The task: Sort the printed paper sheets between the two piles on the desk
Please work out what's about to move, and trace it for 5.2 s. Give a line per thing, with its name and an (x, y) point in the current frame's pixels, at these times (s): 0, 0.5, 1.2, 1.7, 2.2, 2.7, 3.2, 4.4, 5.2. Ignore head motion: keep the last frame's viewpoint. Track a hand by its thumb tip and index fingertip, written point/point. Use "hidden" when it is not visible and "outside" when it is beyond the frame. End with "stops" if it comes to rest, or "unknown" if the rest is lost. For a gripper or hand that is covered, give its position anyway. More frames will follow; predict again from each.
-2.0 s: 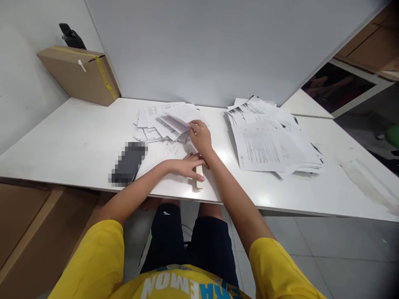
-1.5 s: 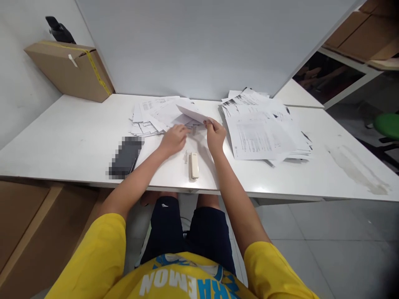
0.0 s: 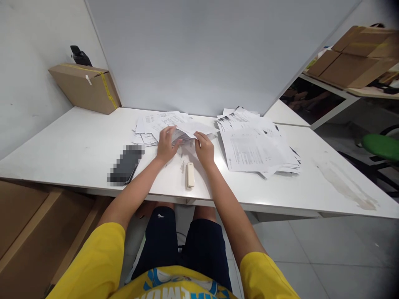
paper sheets with handwriting: (195, 131) (175, 127) (192, 134) (217, 147) (219, 215) (218, 213) (217, 212) (255, 147) (262, 136)
left hand: (181, 139)/(177, 129) (172, 134)/(170, 131) (179, 137)/(177, 134) (184, 140)/(186, 141) (202, 171)/(205, 167) (201, 173)/(206, 168) (201, 176)/(201, 180) (198, 173)/(201, 178) (197, 173)/(200, 178)
right hand: (197, 140)/(190, 134) (197, 143)/(189, 137) (209, 135)/(208, 134) (240, 157)/(242, 156) (246, 218)/(247, 214) (246, 215)/(246, 211) (245, 213)/(244, 208) (256, 158)/(271, 159) (248, 140)/(254, 137)

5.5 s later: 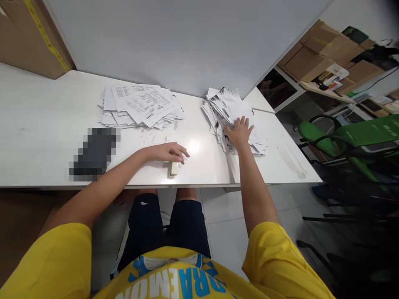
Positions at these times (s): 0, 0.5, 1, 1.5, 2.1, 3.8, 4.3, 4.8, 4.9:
paper sheets with handwriting: (244, 119) (246, 127) stops
left hand: (183, 161)/(184, 166) (182, 160)/(183, 166) (180, 150)/(188, 153) (173, 129)/(180, 137) (175, 127)/(169, 142) (167, 120)/(168, 116) (171, 125)/(173, 119) stops
right hand: (223, 126)/(233, 119) (214, 128)/(227, 119) (198, 120)/(206, 114) (167, 120)/(174, 117) (153, 127)/(148, 114) (220, 115)/(214, 112) unknown

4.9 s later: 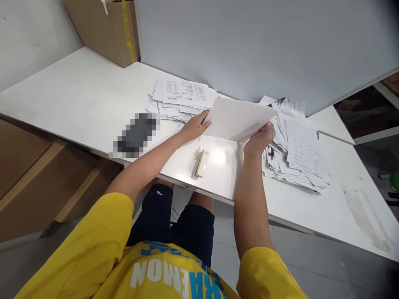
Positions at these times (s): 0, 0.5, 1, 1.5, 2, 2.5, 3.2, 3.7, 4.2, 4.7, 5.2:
blank white paper sheets: (238, 120) (238, 120) (245, 124) (231, 204) (222, 213) (230, 210) (226, 206) (227, 204) (224, 204) (228, 197) (228, 194)
cream stapler: (202, 164) (202, 164) (202, 164) (202, 164) (202, 164) (202, 164) (202, 164) (202, 164) (205, 164) (211, 159) (207, 158)
left hand: (211, 123)/(211, 119) (212, 122)/(213, 117) (213, 122)/(215, 112) (225, 154)/(228, 154) (224, 150)/(227, 152) (223, 151)/(227, 153) (224, 149)/(225, 152) (225, 151)/(227, 154) (218, 156)/(223, 158) (224, 150)/(223, 152) (219, 158)/(222, 159)
right hand: (274, 121)/(263, 131) (269, 121)/(260, 124) (266, 139)/(272, 134) (257, 220)/(257, 212) (247, 225)/(248, 219) (248, 220)/(252, 215) (253, 216)/(260, 213) (252, 218)/(258, 212) (251, 220)/(256, 213) (251, 214)/(256, 211) (253, 210)/(262, 198)

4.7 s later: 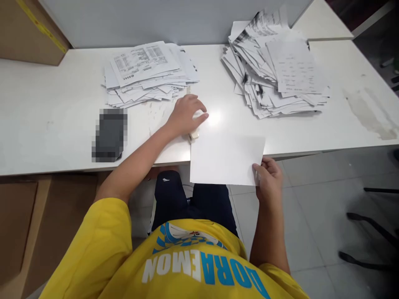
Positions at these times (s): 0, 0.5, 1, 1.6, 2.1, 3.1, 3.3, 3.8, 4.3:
blank white paper sheets: (226, 159) (225, 156) (226, 157) (308, 97) (296, 87) (278, 71) stops
cream stapler: (195, 130) (191, 131) (189, 134) (184, 129) stops
left hand: (204, 115)/(205, 116) (204, 125)/(207, 125) (204, 130)/(208, 129) (201, 111)/(205, 113) (193, 95)/(197, 97) (190, 92)/(196, 96) stops
right hand: (253, 165)/(257, 159) (253, 160)/(259, 145) (254, 158)/(261, 143) (319, 136)/(339, 121) unknown

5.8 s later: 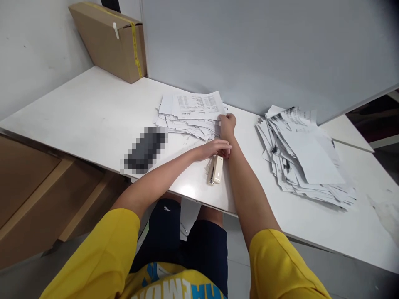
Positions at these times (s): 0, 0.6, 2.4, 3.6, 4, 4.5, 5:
paper sheets with printed table: (198, 105) (235, 125) (238, 119) (303, 235) (245, 224) (247, 219) (248, 218)
left hand: (234, 147)/(228, 154) (224, 135)/(220, 146) (204, 111)/(196, 115) (227, 169)/(228, 163) (227, 169)/(228, 163) (229, 170)/(230, 162) (227, 166)/(226, 163)
right hand: (219, 116)/(222, 118) (254, 133)/(258, 136) (270, 127)/(244, 125) (280, 242)/(274, 224) (266, 229)/(262, 215) (268, 228)/(265, 213) (272, 230)/(266, 216)

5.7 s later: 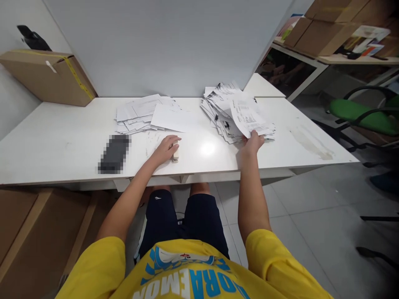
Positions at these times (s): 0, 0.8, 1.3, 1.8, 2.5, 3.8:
blank white paper sheets: (170, 117) (177, 94) (184, 109) (187, 122) (180, 107) (184, 104)
left hand: (177, 144)/(181, 141) (165, 111)/(167, 113) (173, 114)/(173, 111) (173, 117)/(171, 111) (172, 119)/(169, 109) (173, 120)/(171, 112)
right hand: (252, 132)/(256, 129) (249, 136)/(259, 133) (196, 114)/(200, 110) (193, 116)/(194, 115) (193, 114)/(198, 120) (195, 115)/(197, 115)

